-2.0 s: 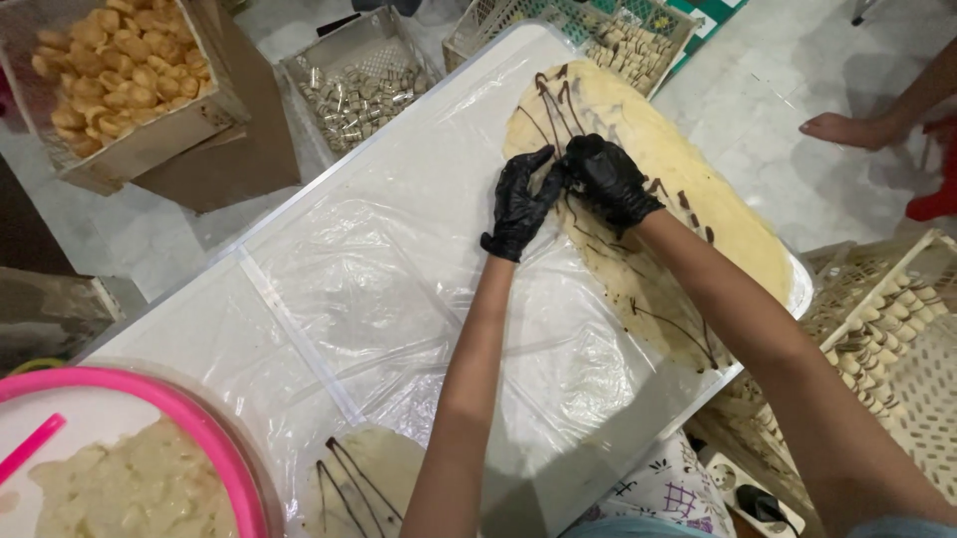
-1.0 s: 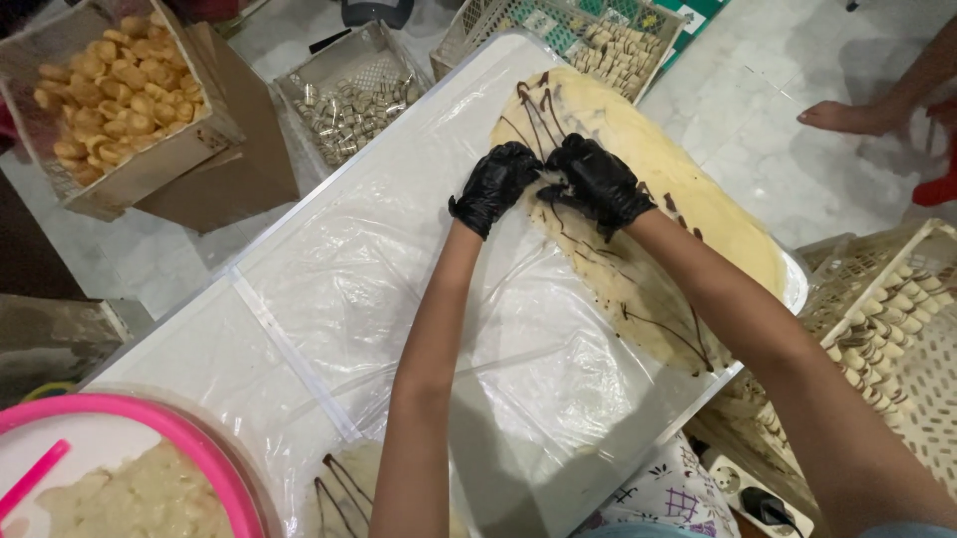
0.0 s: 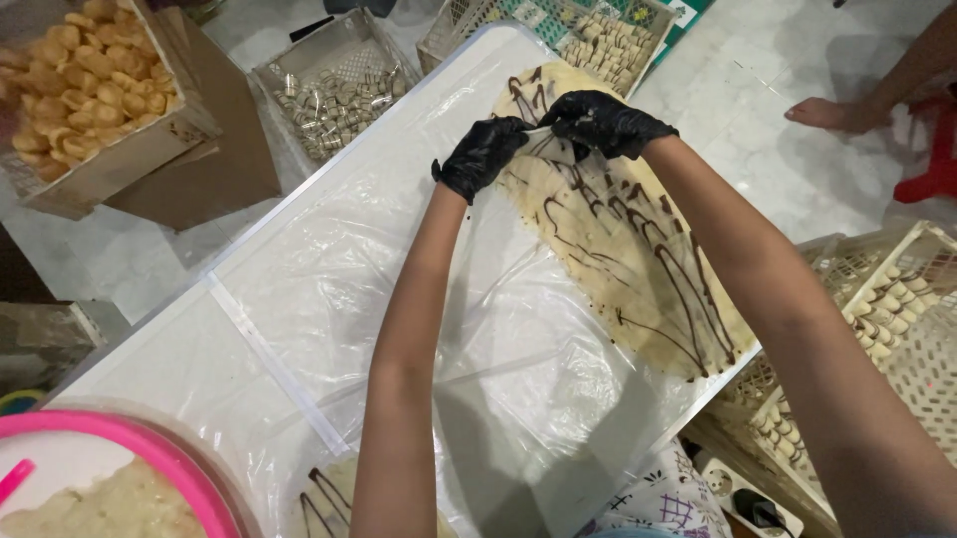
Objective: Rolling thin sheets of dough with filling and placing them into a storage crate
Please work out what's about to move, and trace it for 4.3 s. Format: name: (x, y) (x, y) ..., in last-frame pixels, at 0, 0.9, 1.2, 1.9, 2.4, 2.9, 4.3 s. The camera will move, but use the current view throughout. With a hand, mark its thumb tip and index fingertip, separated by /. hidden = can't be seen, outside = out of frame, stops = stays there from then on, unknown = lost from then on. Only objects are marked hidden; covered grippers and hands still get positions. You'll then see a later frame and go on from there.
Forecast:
left hand: (526, 137)/(531, 126) (478, 156)/(480, 140) (471, 154)/(478, 142) (502, 141)/(473, 101) (495, 129)/(498, 104) (492, 125)/(481, 97) (491, 101)/(491, 100)
right hand: (553, 128)/(542, 125) (540, 66)/(538, 77) (533, 63)/(528, 80) (554, 89)/(543, 100) (557, 122)/(553, 81) (538, 127)/(530, 97) (574, 51)/(572, 77)

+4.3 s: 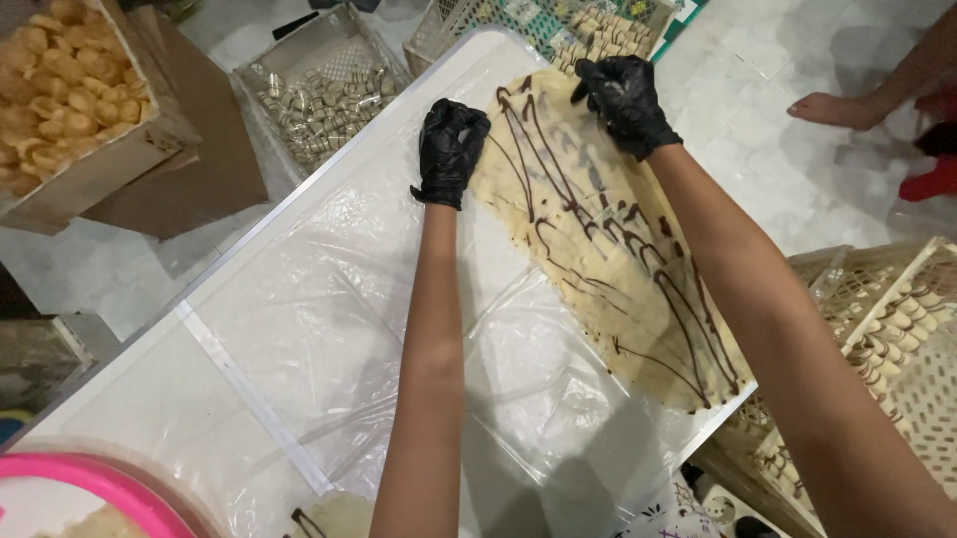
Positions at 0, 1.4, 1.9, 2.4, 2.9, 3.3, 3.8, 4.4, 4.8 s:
thin dough sheet with chocolate stripes: (544, 161) (528, 155) (519, 161) (532, 164) (538, 161) (537, 159) (542, 158) (548, 160) (551, 161)
left hand: (482, 117)/(483, 116) (477, 111)/(479, 103) (473, 117)/(479, 109) (467, 118)/(469, 111) (469, 115)/(472, 110) (469, 116)/(474, 112) (470, 117)/(476, 114) (477, 118)/(475, 104) (521, 124)/(529, 76)
right hand: (570, 67)/(569, 94) (532, 139)/(571, 99) (548, 120)/(560, 92) (565, 97)/(570, 82) (548, 87)/(554, 75) (554, 102)/(568, 87) (551, 86)/(544, 69) (550, 96)/(545, 80) (551, 97)/(537, 67)

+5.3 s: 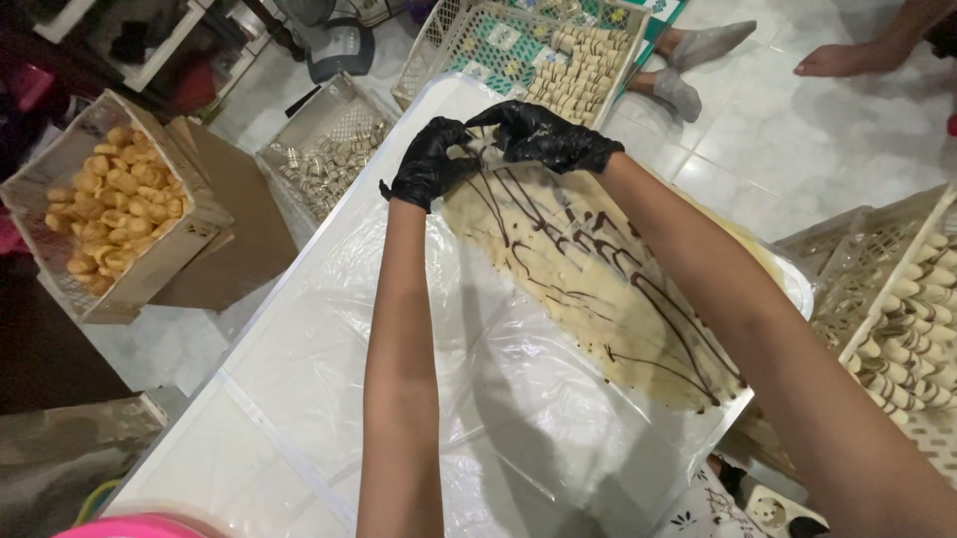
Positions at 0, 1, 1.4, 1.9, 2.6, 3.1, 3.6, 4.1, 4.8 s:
thin dough sheet with chocolate stripes: (508, 197) (502, 200) (502, 195) (507, 187) (532, 280) outside outside outside outside
left hand: (481, 164)/(474, 138) (452, 155)/(473, 128) (478, 180)/(477, 138) (476, 188)/(476, 154) (505, 301)/(505, 279) outside/(432, 516) outside outside outside
right hand: (496, 157)/(474, 110) (486, 157)/(473, 128) (487, 151)/(468, 114) (516, 160)/(501, 132) (548, 273)/(528, 221) (520, 498)/(476, 451) outside outside outside

